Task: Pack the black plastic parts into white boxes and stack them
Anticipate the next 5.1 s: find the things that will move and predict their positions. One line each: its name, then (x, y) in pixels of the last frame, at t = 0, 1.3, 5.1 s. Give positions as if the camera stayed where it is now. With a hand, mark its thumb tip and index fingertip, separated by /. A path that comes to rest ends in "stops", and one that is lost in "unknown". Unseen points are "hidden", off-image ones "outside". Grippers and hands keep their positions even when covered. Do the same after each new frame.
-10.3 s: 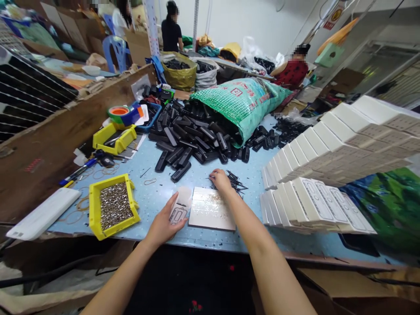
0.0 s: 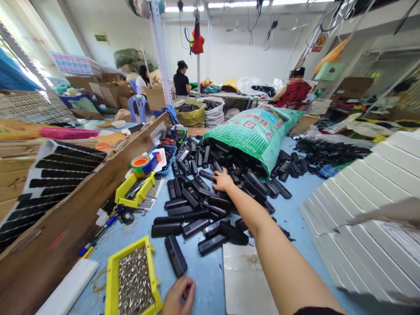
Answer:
heap of black plastic parts: (210, 197) (222, 208) hidden
left hand: (194, 285)/(195, 293) (195, 292)/(194, 284) unknown
right hand: (212, 185)/(212, 177) outside unknown

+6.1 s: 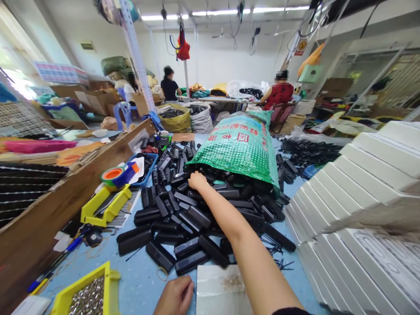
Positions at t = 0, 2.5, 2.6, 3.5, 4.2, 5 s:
stack of flat white box blanks: hidden hidden hidden hidden outside (161, 280)
thin white binding strip: hidden hidden outside hidden (151, 314) hidden
yellow bin of small metal parts: (87, 297) (87, 297) (87, 297) (87, 297) (100, 299) (89, 311)
heap of black plastic parts: (197, 214) (166, 286) (166, 286) (207, 206) (208, 200) (208, 200)
right hand: (189, 180)/(192, 177) outside outside unknown

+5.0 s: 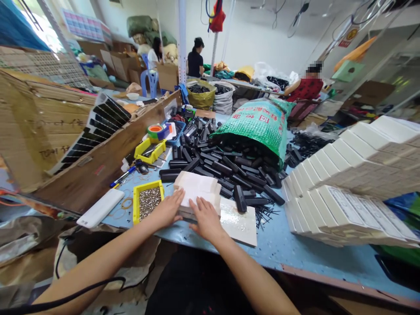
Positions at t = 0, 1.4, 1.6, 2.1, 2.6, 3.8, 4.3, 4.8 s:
thin white binding strip: hidden hidden hidden hidden (202, 182) (197, 183) (217, 180) (196, 212)
left hand: (181, 215)/(187, 193) (200, 194)/(200, 182) (200, 193)/(200, 182) (199, 194)/(196, 186) (203, 185)/(199, 183) (198, 193)/(192, 183) (198, 193)/(192, 185) (203, 178)/(203, 172)
right hand: (192, 222)/(194, 198) (214, 190)/(212, 181) (224, 188)/(220, 180) (199, 184)/(195, 185) (201, 183)/(198, 178) (199, 186)/(198, 181) (222, 173)/(219, 170) (192, 209)/(194, 210)

